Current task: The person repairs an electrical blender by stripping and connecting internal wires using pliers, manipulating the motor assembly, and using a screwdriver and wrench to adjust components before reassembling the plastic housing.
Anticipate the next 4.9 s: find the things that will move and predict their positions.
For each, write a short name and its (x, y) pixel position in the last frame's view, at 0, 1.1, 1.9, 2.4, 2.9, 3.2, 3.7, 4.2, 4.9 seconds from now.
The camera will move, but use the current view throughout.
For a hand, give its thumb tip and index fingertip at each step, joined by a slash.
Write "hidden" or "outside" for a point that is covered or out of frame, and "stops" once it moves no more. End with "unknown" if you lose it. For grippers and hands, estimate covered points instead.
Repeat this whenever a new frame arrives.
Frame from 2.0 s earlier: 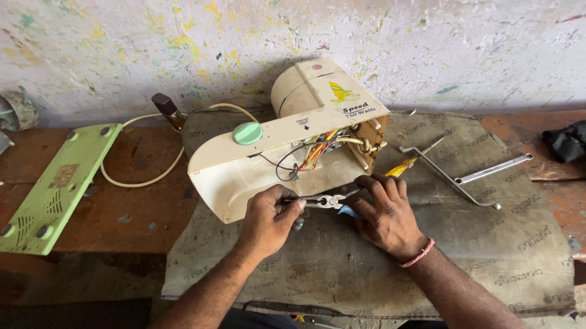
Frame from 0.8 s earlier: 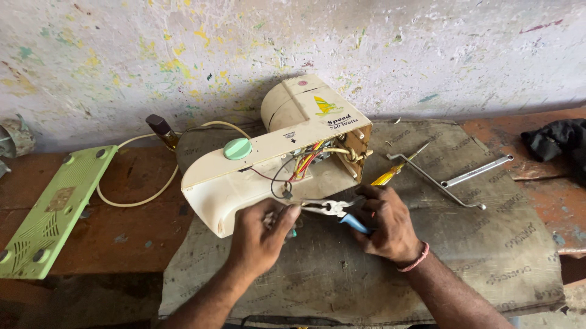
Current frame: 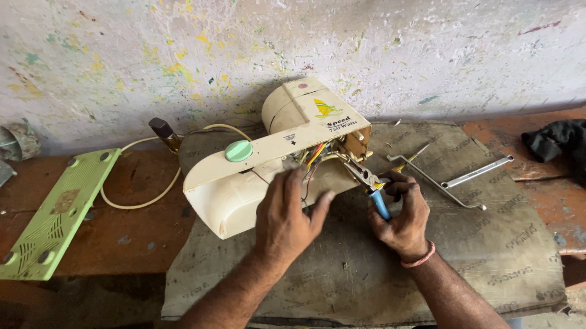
blue-handled long-nose pliers: (373, 186) (376, 185) (374, 185) (363, 187) (363, 187) (365, 192) (352, 224) (347, 222) (360, 232)
left hand: (329, 194)/(302, 167) (333, 222)/(325, 192) (324, 223)/(319, 201) (325, 228)/(319, 196) (332, 227)/(319, 187) (304, 207)/(302, 190) (309, 197)/(317, 201) (308, 192)/(312, 200) (312, 197)/(318, 206)
right hand: (373, 200)/(391, 189) (377, 202)/(394, 191) (375, 201)/(391, 192) (370, 204)/(385, 192) (372, 209)/(387, 191) (378, 217)/(393, 201) (373, 246)/(387, 233) (369, 255)/(375, 223) (376, 258)/(390, 228)

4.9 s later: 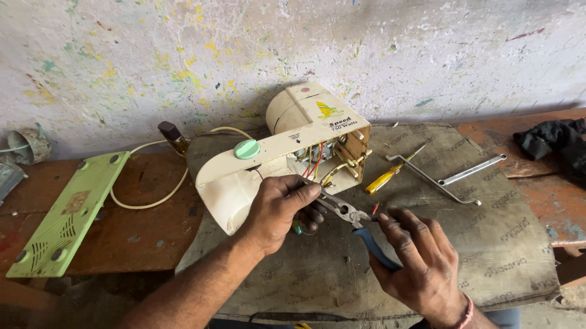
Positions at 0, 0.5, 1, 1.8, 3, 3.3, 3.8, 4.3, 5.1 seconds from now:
cream plastic blender body: (286, 155) (286, 155) (286, 155) (286, 155) (272, 161) (270, 160) stops
blue-handled long-nose pliers: (358, 220) (353, 214) (354, 212) (351, 181) (319, 123) hidden hidden hidden hidden
left hand: (314, 188)/(319, 198) (310, 181)/(314, 190) (304, 176)/(315, 186) (334, 231)/(328, 189) (261, 123)/(243, 118) stops
right hand: (374, 245)/(386, 215) (370, 240)/(382, 225) (373, 240)/(390, 230) (365, 208)/(380, 189) (338, 134)/(335, 114) (322, 135)/(317, 110) (311, 131)/(309, 108) (305, 132)/(303, 109) (306, 145)/(312, 127)

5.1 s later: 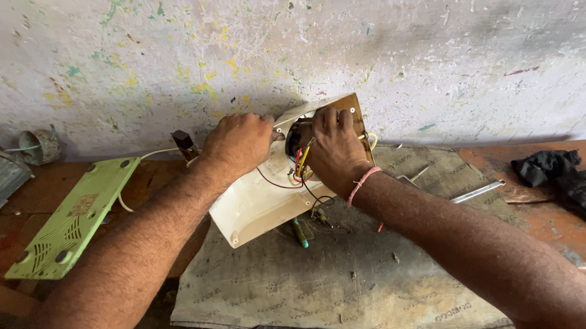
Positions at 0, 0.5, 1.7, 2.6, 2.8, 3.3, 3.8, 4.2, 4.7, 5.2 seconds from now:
blue-handled long-nose pliers: hidden hidden (453, 126) (462, 178) stops
yellow-handled screwdriver: (383, 205) (383, 205) (383, 205) (382, 213) (439, 197) (333, 152) (310, 130) (316, 133) (307, 134) (296, 130)
left hand: (279, 138)/(263, 133) (276, 138)/(260, 134) (274, 135)/(259, 131) (289, 128)/(267, 123) stops
right hand: (323, 160)/(330, 144) (326, 159)/(333, 143) (455, 170)/(483, 154) (392, 213)/(381, 201) (435, 209)/(456, 176) (359, 149)/(368, 134) (341, 137)/(373, 129) (347, 142)/(343, 125) (321, 140)/(327, 119) (319, 143)/(312, 117)

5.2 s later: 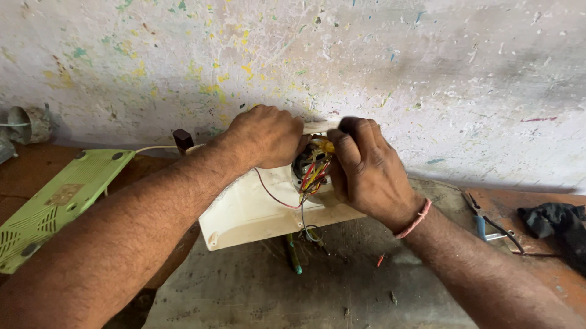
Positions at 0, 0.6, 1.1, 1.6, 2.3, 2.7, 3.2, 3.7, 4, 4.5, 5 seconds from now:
left hand: (303, 143)/(282, 141) (298, 142)/(281, 140) (305, 141)/(285, 134) (297, 141)/(285, 139) (302, 140)/(288, 138) (301, 140)/(288, 135) (299, 141)/(285, 140) (301, 138)/(284, 136) (293, 139)/(285, 139) stops
right hand: (336, 162)/(334, 134) (324, 171)/(318, 148) (334, 164)/(330, 142) (334, 169)/(325, 144) (337, 168)/(327, 140) (336, 165)/(331, 142) (332, 169)/(326, 144) (342, 163)/(339, 142) (339, 172)/(337, 149) (344, 158)/(343, 145) (322, 167)/(327, 150)

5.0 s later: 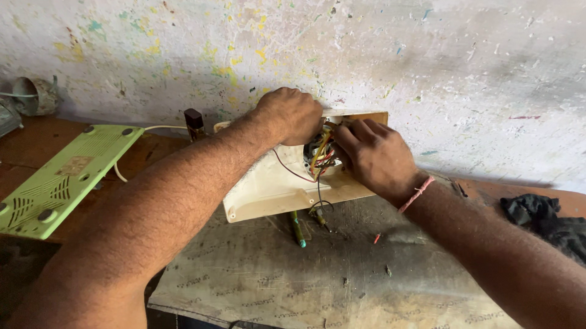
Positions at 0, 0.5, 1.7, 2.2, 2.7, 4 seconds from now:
yellow-handled screwdriver: (331, 131) (326, 128) (336, 134) (338, 138) (337, 140) (417, 174)
left hand: (304, 122)/(297, 123) (308, 121)/(303, 120) (315, 126)/(306, 126) (317, 133)/(302, 131) (319, 133)/(303, 131) (312, 130)/(298, 125)
right hand: (335, 149)/(341, 133) (342, 151)/(340, 136) (350, 157)/(355, 149) (348, 161)/(356, 156) (344, 162)/(347, 154) (440, 202)/(436, 186)

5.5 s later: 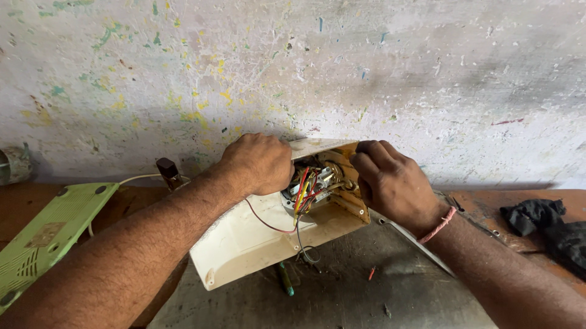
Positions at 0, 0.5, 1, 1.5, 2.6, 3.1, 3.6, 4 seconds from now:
right hand: (364, 176)/(357, 163) (366, 167)/(362, 156) (365, 169)/(361, 158) (352, 163)/(355, 150) (356, 168)/(362, 152) (350, 164)/(356, 152) (345, 160)/(343, 146) (343, 162)/(352, 150)

